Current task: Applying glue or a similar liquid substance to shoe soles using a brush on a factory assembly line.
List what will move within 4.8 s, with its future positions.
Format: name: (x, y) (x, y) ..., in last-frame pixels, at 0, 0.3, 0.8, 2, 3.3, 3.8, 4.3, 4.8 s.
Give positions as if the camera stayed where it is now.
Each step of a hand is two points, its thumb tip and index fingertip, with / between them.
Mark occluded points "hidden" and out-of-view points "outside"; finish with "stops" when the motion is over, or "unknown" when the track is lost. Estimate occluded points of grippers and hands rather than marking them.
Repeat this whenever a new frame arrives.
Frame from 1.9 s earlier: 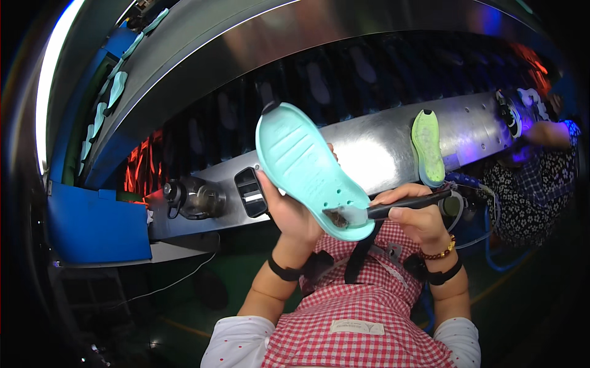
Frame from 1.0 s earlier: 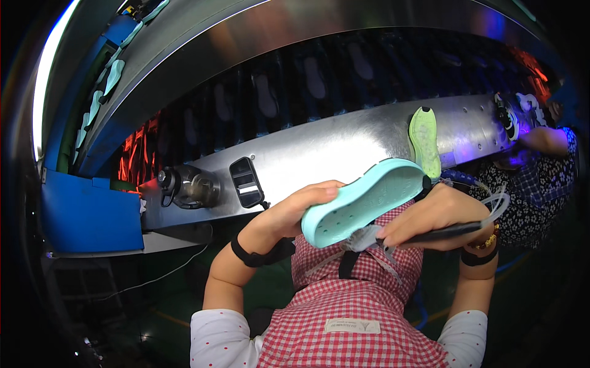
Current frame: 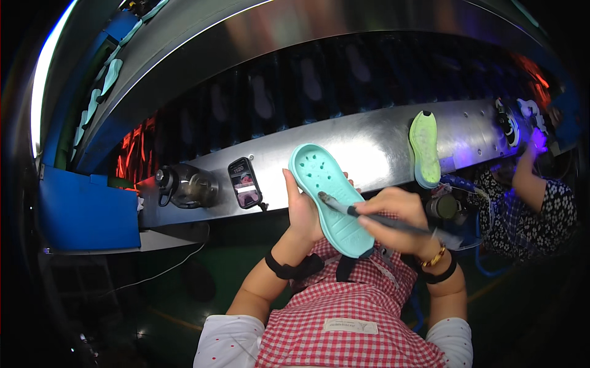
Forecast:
black-handled glue brush: (378, 219) (388, 221) (381, 247) (382, 206) (377, 236) (391, 210) (396, 159) (410, 183)
turquoise shoe sole: (332, 200) (321, 195) (308, 183) (326, 149) (356, 203) (351, 181) (352, 181) (165, 79)
left hand: (283, 172)/(336, 162) (266, 172)/(320, 154) (246, 169)/(303, 138) (294, 164)/(316, 138) (345, 188)/(360, 187) (327, 172)/(349, 165) (330, 175)/(348, 165) (131, 99)/(163, 62)
right hand: (367, 222)/(365, 209) (372, 238)/(366, 224) (375, 254)/(366, 238) (374, 221)/(368, 205) (397, 241)/(376, 243) (385, 222)/(372, 207) (391, 163)/(390, 153) (422, 187)/(414, 176)

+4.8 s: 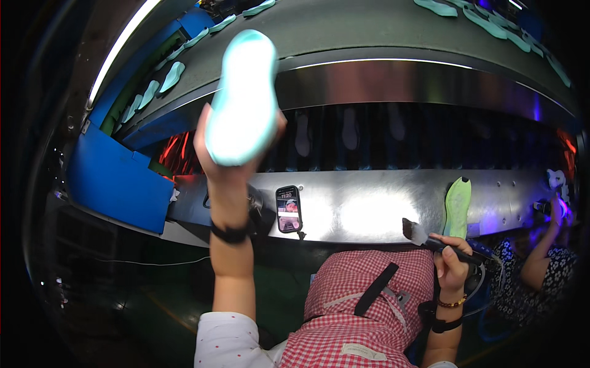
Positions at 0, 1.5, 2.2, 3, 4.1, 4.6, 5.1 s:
black-handled glue brush: (439, 246) (442, 234) (453, 238) (417, 237) (407, 266) (413, 260) (415, 259)
turquoise shoe sole: (243, 99) (191, 66) stops
turquoise shoe sole: hidden (424, 2) (331, 51) (379, 239) (376, 237) (358, 214) (356, 211)
left hand: (206, 110)/(247, 85) (431, 21)/outside (299, 49)/(301, 48) (346, 214)/(390, 217) (347, 208)/(392, 211) (313, 201)/(365, 192) (305, 197)/(367, 186)
right hand: (448, 251)/(443, 240) (439, 236)/(440, 230) (449, 240)/(450, 229) (412, 239)/(408, 230) (393, 270)/(389, 256) (403, 269)/(401, 256) (409, 274)/(406, 261)

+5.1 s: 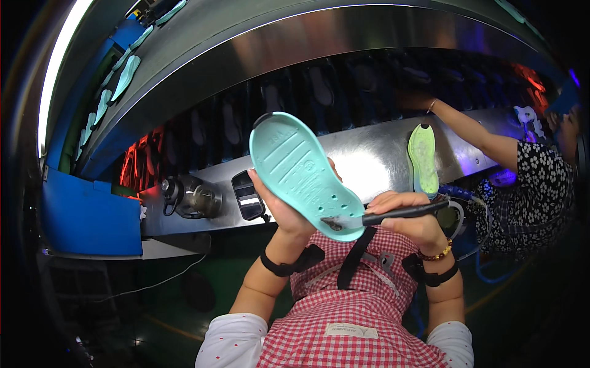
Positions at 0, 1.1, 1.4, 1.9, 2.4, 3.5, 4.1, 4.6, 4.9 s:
black-handled glue brush: (385, 216) (403, 230) (403, 225) (411, 247) (388, 205) (374, 247) (380, 245) (385, 213) (380, 213)
turquoise shoe sole: (306, 177) (361, 210) (348, 201) (335, 194) (347, 214) (324, 197) (309, 187) (311, 169) (325, 157)
left hand: (249, 174)/(312, 148) (330, 199)/(351, 201) (308, 196)/(336, 196) (264, 170)/(308, 176) (301, 179)/(353, 180) (265, 183)/(328, 160) (249, 171)/(307, 138) (245, 156)/(312, 132) (274, 178)/(329, 147)
right hand: (383, 233)/(375, 220) (400, 241)/(391, 233) (401, 240)/(394, 228) (405, 258)/(397, 246) (377, 214)/(374, 202) (368, 251)/(361, 238) (376, 250)/(368, 235) (387, 222)/(379, 209) (384, 216)/(377, 204)

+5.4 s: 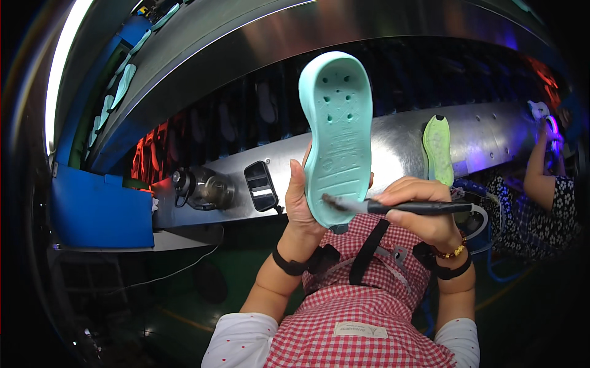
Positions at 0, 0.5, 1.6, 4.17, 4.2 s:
black-handled glue brush: (395, 207) (404, 229) (429, 218) (439, 170) (440, 171)
turquoise shoe sole: (337, 141) (360, 148) (352, 186) (135, 69) (135, 69)
left hand: (279, 162)/(334, 136) (308, 148)/(355, 142) (336, 177)/(354, 177) outside outside
right hand: (390, 226)/(381, 209) (394, 251)/(386, 237) (421, 228)/(408, 218) (441, 172)/(437, 166) (442, 173)/(438, 166)

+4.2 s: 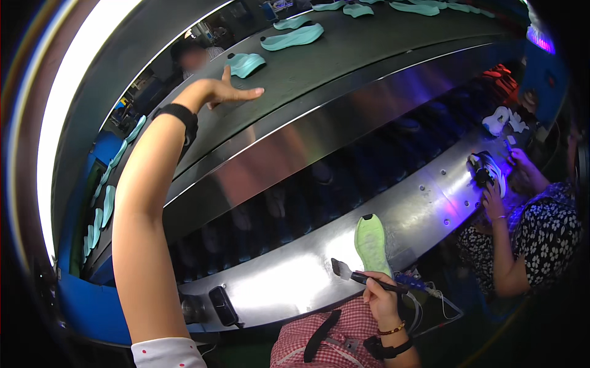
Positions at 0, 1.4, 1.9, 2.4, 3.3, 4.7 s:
black-handled glue brush: (369, 279) (318, 310) (286, 304) (284, 338) (280, 366) outside
turquoise shoe sole: (245, 63) (254, 311) (281, 321) (261, 328) (211, 325) (261, 342)
left hand: (262, 91)/(228, 73) (228, 299)/(266, 298) (252, 306)/(280, 297) (234, 307)/(263, 299) (183, 319)/(205, 301) (242, 336)/(271, 328)
right hand: (370, 281)/(366, 274) (314, 315)/(312, 304) (278, 309)/(275, 300) (278, 346)/(268, 337) (277, 366)/(266, 358) outside

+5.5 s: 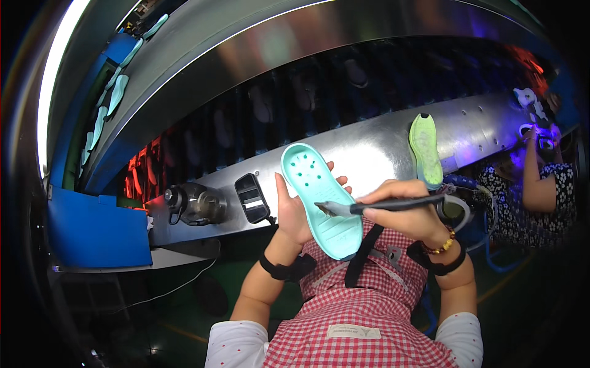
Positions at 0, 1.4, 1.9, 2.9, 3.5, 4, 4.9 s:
black-handled glue brush: (380, 205) (371, 222) (378, 215) (389, 240) (372, 198) (387, 172) (449, 169)
turquoise shoe sole: (322, 201) (318, 159) (321, 151) (354, 206) (342, 181) (335, 178) (125, 80)
left hand: (276, 173)/(330, 163) (274, 184)/(313, 153) (273, 177)/(315, 148) (334, 198)/(349, 194) (313, 180)/(335, 166) (315, 182)/(335, 168) (135, 78)/(142, 70)
right hand: (371, 217)/(365, 202) (368, 227)/(361, 214) (370, 230)/(361, 214) (399, 240)/(381, 236) (369, 204)/(360, 195) (379, 172)/(375, 161) (460, 172)/(455, 167)

